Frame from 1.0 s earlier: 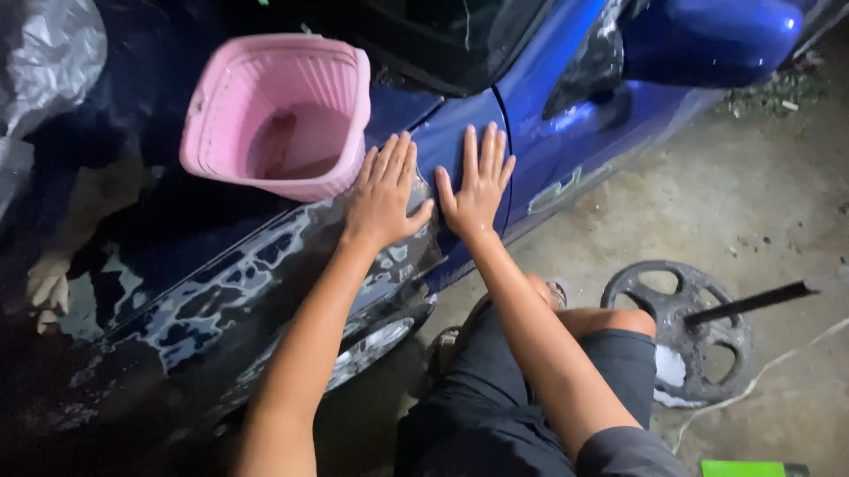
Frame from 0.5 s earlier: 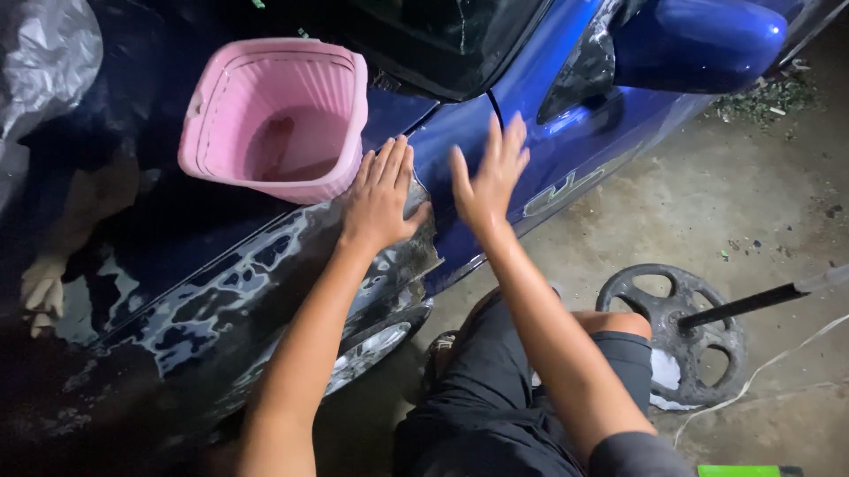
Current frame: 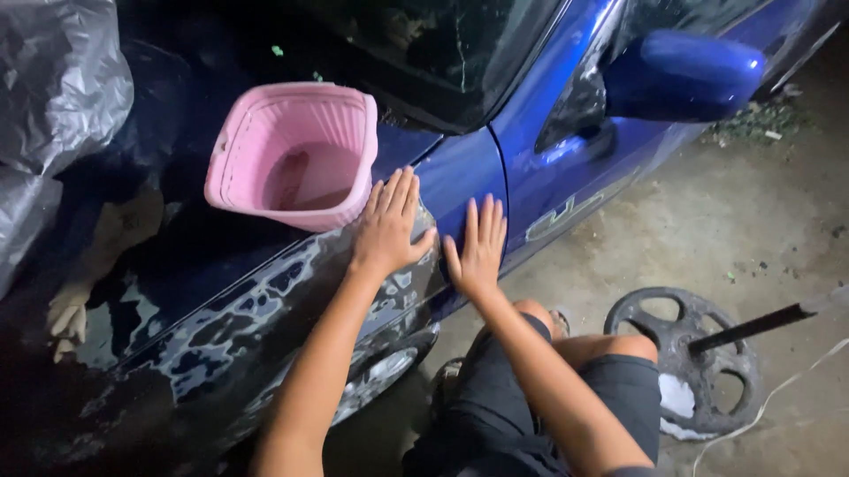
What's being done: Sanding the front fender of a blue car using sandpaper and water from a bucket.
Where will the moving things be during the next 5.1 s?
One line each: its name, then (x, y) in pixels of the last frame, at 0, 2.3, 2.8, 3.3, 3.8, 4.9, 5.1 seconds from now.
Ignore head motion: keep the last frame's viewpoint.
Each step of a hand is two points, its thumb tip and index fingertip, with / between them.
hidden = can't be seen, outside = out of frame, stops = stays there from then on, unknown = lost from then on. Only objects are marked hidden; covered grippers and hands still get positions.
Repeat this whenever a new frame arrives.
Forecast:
left hand: (431, 230)/(416, 175) (423, 355)/(448, 274) (479, 182)/(455, 138) (454, 254)/(445, 205) (447, 215)/(424, 158) (442, 197)/(420, 148) (426, 182)/(413, 148)
right hand: (443, 238)/(469, 200) outside/(760, 387) (522, 207)/(522, 172) (440, 144)/(457, 116) (442, 146)/(456, 121) (450, 201)/(470, 161) (454, 158)/(475, 121)

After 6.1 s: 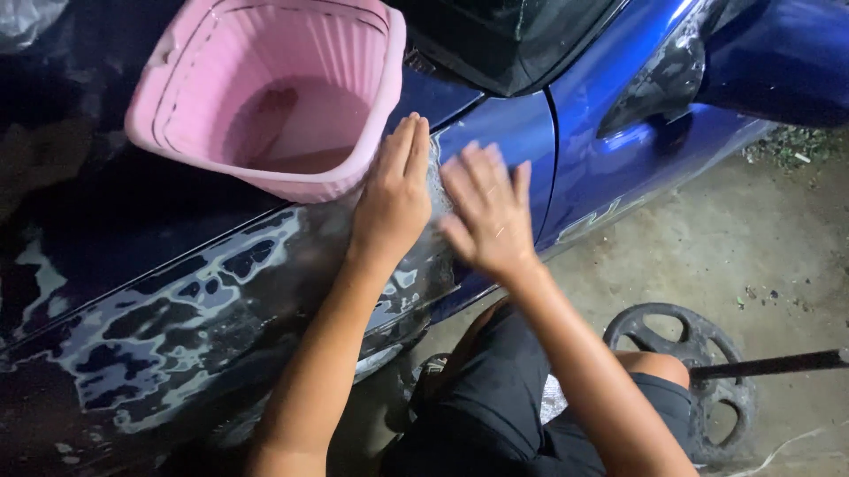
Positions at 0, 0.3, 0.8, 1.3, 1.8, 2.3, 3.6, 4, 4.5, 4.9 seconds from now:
left hand: (409, 157)/(422, 118) (408, 157)/(421, 120) (413, 161)/(424, 121) (414, 162)/(428, 123) (420, 161)/(430, 121) (412, 153)/(429, 104) (407, 156)/(414, 108) (400, 160)/(409, 119) (451, 176)/(473, 145) (266, 80)/(267, 92)
right hand: (448, 204)/(455, 152) (457, 160)/(491, 112) (468, 155)/(479, 109) (439, 225)/(470, 166) (444, 196)/(486, 138) (447, 131)/(498, 78) (421, 192)/(435, 129) (435, 141)/(467, 91) (432, 145)/(465, 92) (461, 164)/(493, 103)

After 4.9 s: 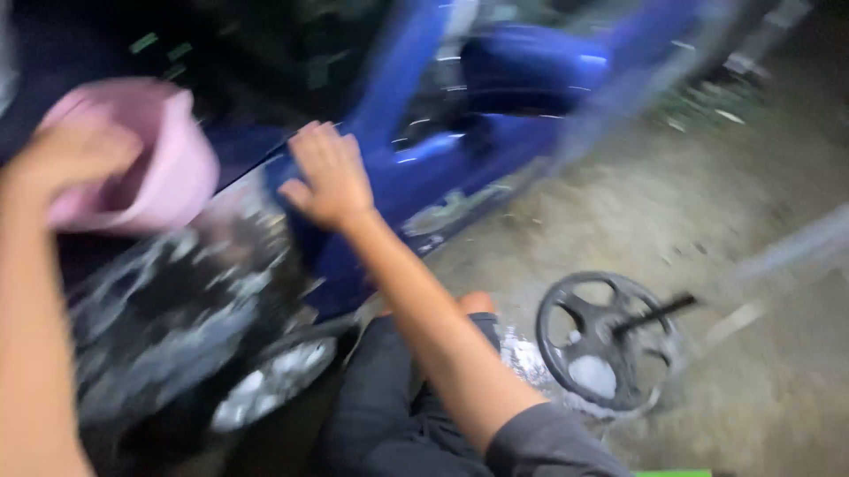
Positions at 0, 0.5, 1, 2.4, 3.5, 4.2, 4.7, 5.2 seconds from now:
folded sandpaper sheet, grey and reddish-brown: hidden hidden (106, 105) (280, 167) (294, 167) (292, 157) (265, 195) (253, 211)
left hand: (135, 161)/(142, 169) (142, 221)/(152, 200) (89, 98)/(89, 91) (265, 185)/(264, 188) (246, 224)/(233, 191) (254, 232)/(236, 195) (250, 244)/(228, 204) (242, 246)/(222, 207)
right hand: (285, 192)/(296, 143) (285, 213)/(290, 160) (290, 218)/(295, 164) (295, 153)/(292, 155) (285, 189)/(285, 147) (274, 188)/(281, 148) (256, 224)/(256, 181) (244, 246)/(236, 201)

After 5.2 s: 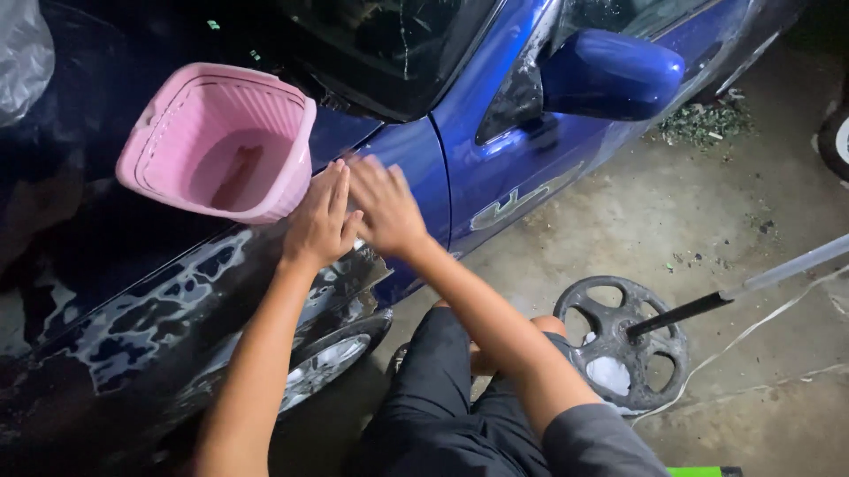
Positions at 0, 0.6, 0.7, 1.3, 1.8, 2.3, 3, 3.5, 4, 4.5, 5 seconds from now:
folded sandpaper sheet, grey and reddish-brown: (358, 175) (417, 135) (380, 161) (397, 141) (394, 136) (373, 159) (420, 127) (377, 174) (382, 173) (408, 137) (427, 131)
left hand: (358, 206)/(347, 165) (364, 207)/(350, 164) (365, 207)/(350, 164) (364, 202)/(347, 155) (364, 203)/(347, 155) (365, 192)/(355, 150) (374, 190)/(359, 146) (367, 187)/(348, 138) (361, 189)/(342, 144) stops
right hand: (347, 209)/(348, 163) (392, 162)/(411, 120) (368, 188)/(378, 142) (382, 163)/(392, 123) (375, 163)/(382, 125) (367, 182)/(371, 139) (400, 161)/(410, 119) (376, 195)/(382, 155) (384, 189)/(389, 151) (401, 163)/(407, 122) (411, 159)/(417, 122)

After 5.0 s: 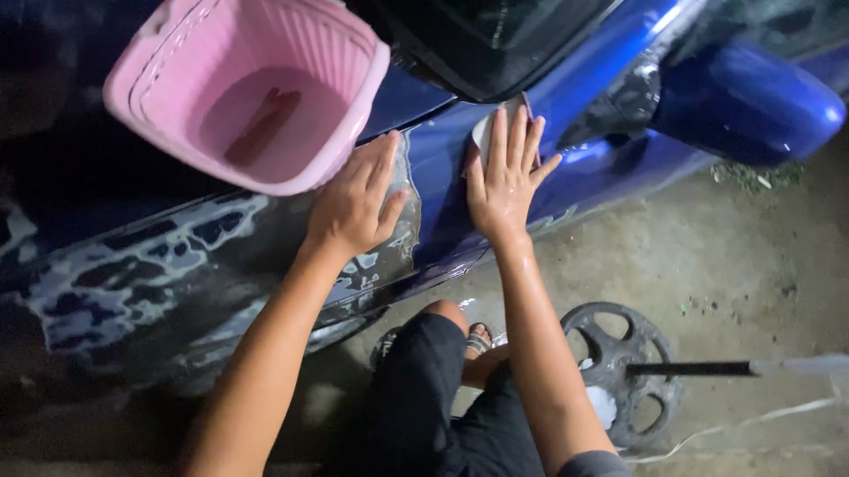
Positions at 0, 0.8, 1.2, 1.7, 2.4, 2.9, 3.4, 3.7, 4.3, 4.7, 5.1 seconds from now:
folded sandpaper sheet, grey and reddish-brown: (496, 127) (435, 162) (420, 188) (481, 151) (496, 95) (413, 132) (457, 104) (472, 99) (430, 126) (477, 110) (450, 128)
left hand: (408, 187)/(399, 131) (396, 169)/(391, 123) (393, 170)/(397, 128) (401, 174)/(404, 130) (396, 177)/(386, 128) (395, 179)/(385, 130) (396, 182)/(381, 128) (401, 184)/(385, 129) (406, 192)/(386, 133) stops
right hand: (465, 157)/(487, 114) (424, 189)/(447, 141) (419, 204)/(434, 162) (461, 174)/(485, 130) (461, 130)/(485, 86) (401, 161)/(418, 113) (429, 135)/(450, 91) (440, 122)/(458, 82) (421, 154)/(435, 105) (447, 129)/(474, 83) (432, 147)/(471, 96)

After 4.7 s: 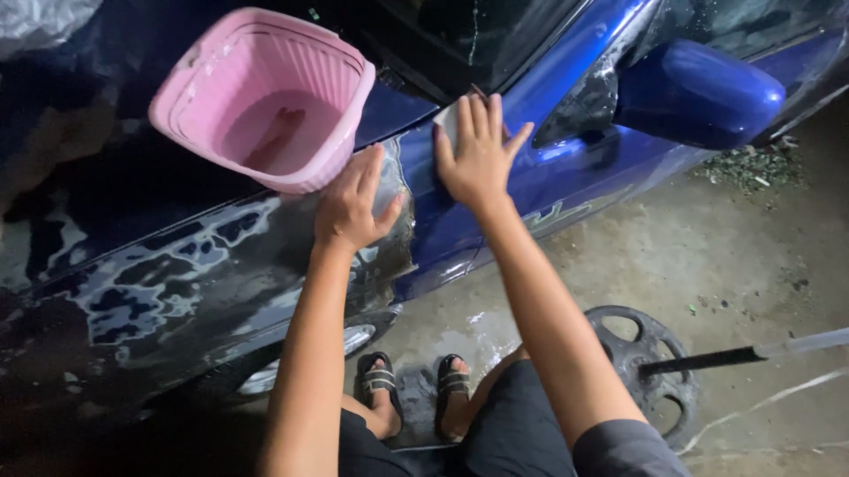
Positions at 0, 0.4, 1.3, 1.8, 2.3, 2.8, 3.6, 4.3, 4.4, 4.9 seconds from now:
folded sandpaper sheet, grey and reddish-brown: (456, 119) (434, 135) (430, 135) (441, 121) (431, 129) (452, 107) (454, 113) (454, 120) (446, 119) (474, 115)
right hand: (433, 137)/(452, 98) (420, 150)/(450, 107) (409, 157)/(443, 108) (421, 135)/(453, 96) (412, 144)/(446, 100) (425, 125)/(456, 88) (428, 129)/(456, 94) (423, 146)/(457, 93) (417, 144)/(445, 96) (457, 131)/(475, 97)

